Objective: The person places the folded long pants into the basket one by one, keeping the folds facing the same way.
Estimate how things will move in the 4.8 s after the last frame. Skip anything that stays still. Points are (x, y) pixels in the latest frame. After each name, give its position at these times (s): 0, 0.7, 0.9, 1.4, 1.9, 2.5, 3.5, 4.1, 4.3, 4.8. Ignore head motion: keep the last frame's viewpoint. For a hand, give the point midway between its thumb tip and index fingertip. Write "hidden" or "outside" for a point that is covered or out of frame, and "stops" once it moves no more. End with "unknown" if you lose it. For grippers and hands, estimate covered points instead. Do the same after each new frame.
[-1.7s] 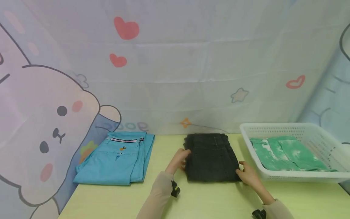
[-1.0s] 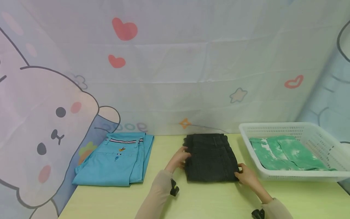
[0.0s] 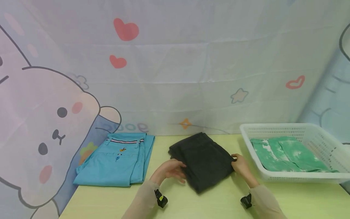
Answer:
left hand: (183, 162) (186, 168) (186, 167) (178, 152) (172, 141) (170, 141) (173, 145) (172, 147) (171, 150) (171, 155)
right hand: (229, 156) (225, 153) (225, 152) (224, 157) (221, 166) (221, 171) (219, 172) (221, 170) (222, 169) (226, 166)

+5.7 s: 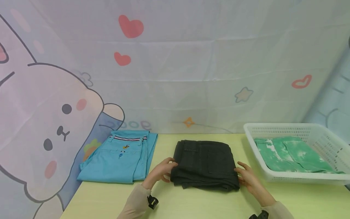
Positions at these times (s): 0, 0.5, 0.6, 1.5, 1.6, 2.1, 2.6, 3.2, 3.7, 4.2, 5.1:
folded black pants: (205, 164) (205, 164) (205, 164) (205, 164) (205, 164) (206, 166) (207, 167) (206, 168) (205, 169) (204, 168) (214, 158)
left hand: (175, 159) (173, 157) (173, 157) (173, 154) (173, 155) (175, 159) (175, 160) (175, 160) (176, 160) (175, 158) (181, 148)
right hand: (231, 162) (234, 165) (235, 166) (232, 168) (231, 168) (231, 166) (230, 166) (228, 166) (227, 165) (228, 164) (240, 156)

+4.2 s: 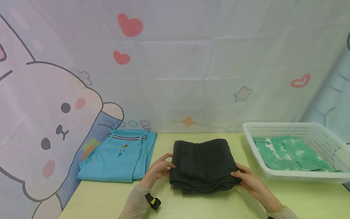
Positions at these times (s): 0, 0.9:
folded black pants: (203, 167) (213, 157)
left hand: (174, 157) (180, 147)
right hand: (227, 163) (239, 155)

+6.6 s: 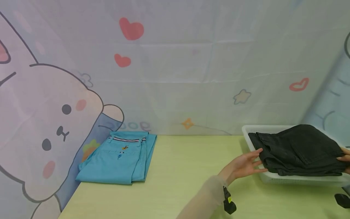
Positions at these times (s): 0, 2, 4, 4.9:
left hand: (254, 148) (269, 153) (275, 165) (222, 158)
right hand: (324, 159) (331, 146) unknown

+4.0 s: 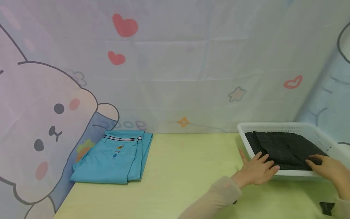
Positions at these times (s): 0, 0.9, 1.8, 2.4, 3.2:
left hand: (270, 161) (218, 155) (176, 159) (155, 159) (131, 157)

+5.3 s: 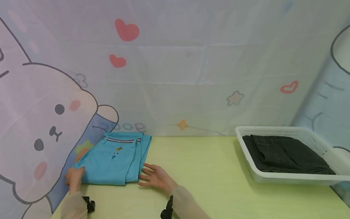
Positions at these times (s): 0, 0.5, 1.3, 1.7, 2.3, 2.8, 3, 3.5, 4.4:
folded light blue pants: (114, 159) (114, 159) (120, 159) (128, 159) (141, 159) (158, 159) (163, 159) (175, 160) (176, 161)
left hand: (84, 167) (82, 167) (86, 168) (97, 166) (110, 163) (127, 163) (132, 164) (145, 165) (142, 158)
right hand: (146, 161) (144, 163) (149, 163) (158, 164) (171, 164) (189, 165) (194, 165) (206, 163) (213, 167)

